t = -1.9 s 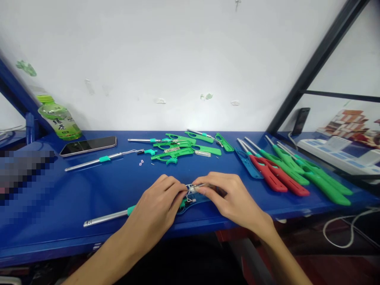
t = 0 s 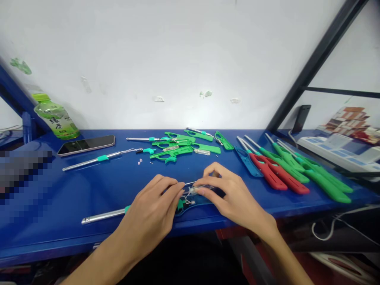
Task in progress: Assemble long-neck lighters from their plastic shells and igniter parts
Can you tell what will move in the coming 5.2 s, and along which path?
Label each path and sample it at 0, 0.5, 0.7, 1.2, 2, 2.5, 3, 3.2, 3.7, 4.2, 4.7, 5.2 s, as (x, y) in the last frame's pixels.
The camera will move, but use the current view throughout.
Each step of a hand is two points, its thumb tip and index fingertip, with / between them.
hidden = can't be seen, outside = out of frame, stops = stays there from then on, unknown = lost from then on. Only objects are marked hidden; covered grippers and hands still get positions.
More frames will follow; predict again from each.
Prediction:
blue long-neck lighter: (180, 203) (178, 203) (178, 204) (178, 204) (180, 206) (178, 204) (179, 204) (179, 204) (179, 202) (177, 203) (163, 205) (160, 205)
blue plastic shell half: (249, 164) (249, 164) (249, 164) (249, 164) (249, 164) (249, 164) (249, 164) (249, 164) (249, 164) (242, 159) (206, 179) (184, 194)
left hand: (179, 192)/(187, 188) (173, 205)/(180, 195) (173, 205)/(180, 196) (172, 206)/(180, 197) (167, 205)/(187, 195) (160, 205)/(187, 198) (171, 205)/(183, 188) (173, 205)/(180, 188) (171, 204)/(177, 199) (169, 206)/(177, 203) (152, 198)/(164, 176) (147, 195)/(157, 180)
right hand: (197, 187)/(192, 187) (198, 194)/(195, 193) (199, 194)/(194, 194) (201, 192)/(193, 193) (199, 197)/(193, 196) (199, 199)/(193, 197) (204, 192)/(198, 194) (203, 193)/(201, 196) (220, 173)/(214, 173) (250, 160)/(245, 154) (227, 173)/(214, 169) (191, 201)/(183, 187)

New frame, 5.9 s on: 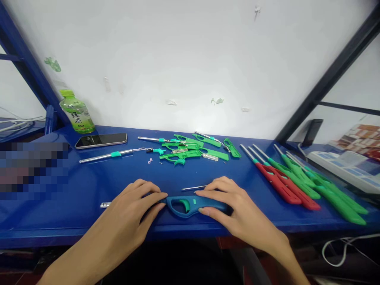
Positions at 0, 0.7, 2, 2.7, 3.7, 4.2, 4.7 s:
blue long-neck lighter: (171, 206) (173, 206) (182, 196) (177, 209) (176, 201) (176, 204) (186, 211)
blue plastic shell half: (195, 204) (195, 204) (202, 198) (201, 207) hidden hidden hidden
left hand: (163, 202)/(169, 199) (160, 201)/(171, 196) (154, 194)/(161, 177) (149, 207)/(170, 200) (157, 207)/(174, 187) (171, 207)/(177, 190) (175, 214)/(187, 205)
right hand: (201, 209)/(193, 195) (206, 208)/(194, 194) (211, 208)/(205, 204) (209, 216)/(205, 206) (217, 213)/(205, 202) (206, 209)/(201, 195) (206, 218)/(195, 208)

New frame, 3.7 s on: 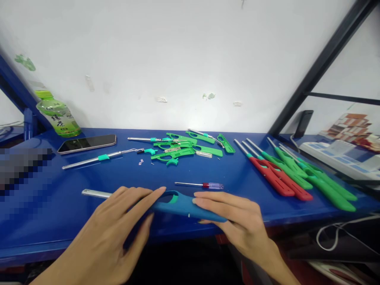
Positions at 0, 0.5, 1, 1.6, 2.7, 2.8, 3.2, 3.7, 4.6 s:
blue long-neck lighter: (166, 203) (166, 207) (177, 214) (176, 204) stops
left hand: (147, 212)/(163, 190) (161, 211)/(167, 192) (165, 218)/(178, 207) (166, 215)/(176, 199) (168, 212)/(172, 189) stops
right hand: (210, 213)/(195, 203) (199, 209)/(193, 196) (199, 219)/(186, 210) (223, 165)/(217, 163) (215, 150)/(219, 156) (215, 147)/(218, 156) (208, 165)/(211, 183) (199, 177)/(207, 185) (196, 187)/(199, 182)

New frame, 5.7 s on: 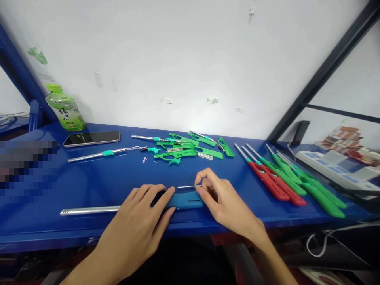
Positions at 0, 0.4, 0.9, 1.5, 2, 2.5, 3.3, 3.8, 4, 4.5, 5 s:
small screwdriver with red and purple handle: (192, 187) (192, 187) (192, 187) (192, 187) (208, 181) (232, 167) (216, 173) stops
right hand: (198, 188)/(196, 187) (195, 189)/(193, 187) (193, 190)/(193, 195) (200, 188)/(200, 190) (217, 181)/(218, 180) (244, 153)/(242, 130) (224, 167)/(216, 147) (223, 166)/(216, 147) (221, 167)/(213, 148) stops

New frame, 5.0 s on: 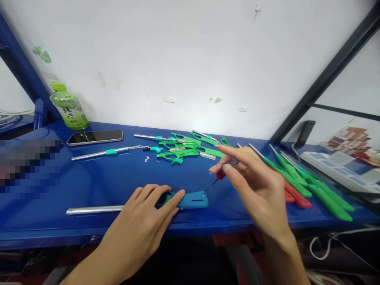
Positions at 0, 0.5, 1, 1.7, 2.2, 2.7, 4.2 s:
small screwdriver with red and purple handle: (221, 174) (220, 175) (217, 177) (218, 174) (216, 176) (213, 175) (217, 180)
right hand: (226, 169)/(217, 149) (226, 166)/(215, 150) (220, 166)/(215, 154) (210, 175)/(213, 159) (219, 170)/(214, 153) (214, 176)/(212, 155) (219, 173)/(214, 161)

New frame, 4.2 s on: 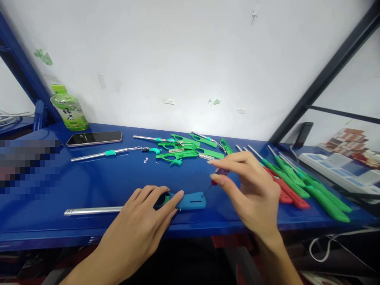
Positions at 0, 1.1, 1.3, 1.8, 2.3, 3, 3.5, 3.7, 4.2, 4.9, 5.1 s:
blue long-neck lighter: (182, 203) (182, 203) (182, 202) (182, 203) (183, 205) (278, 153) (264, 172) (260, 176) (259, 174) (253, 172) (247, 161)
small screwdriver with red and purple handle: (214, 181) (215, 179) (215, 179) (224, 179) (208, 175) stops
left hand: (169, 208)/(184, 193) (168, 209)/(183, 193) (169, 208)/(183, 193) (170, 208)/(184, 192) (168, 207)/(184, 195) (148, 199)/(166, 194) (152, 199)/(168, 196) (154, 200)/(169, 197) stops
right hand: (217, 174)/(211, 162) (219, 172)/(213, 160) (221, 170)/(216, 166) (229, 167)/(233, 165) (217, 178)/(218, 175) (298, 179)/(292, 169) (272, 183)/(273, 184) (264, 185)/(268, 179) (261, 180)/(264, 175) (268, 175)/(268, 178) (248, 162)/(247, 161)

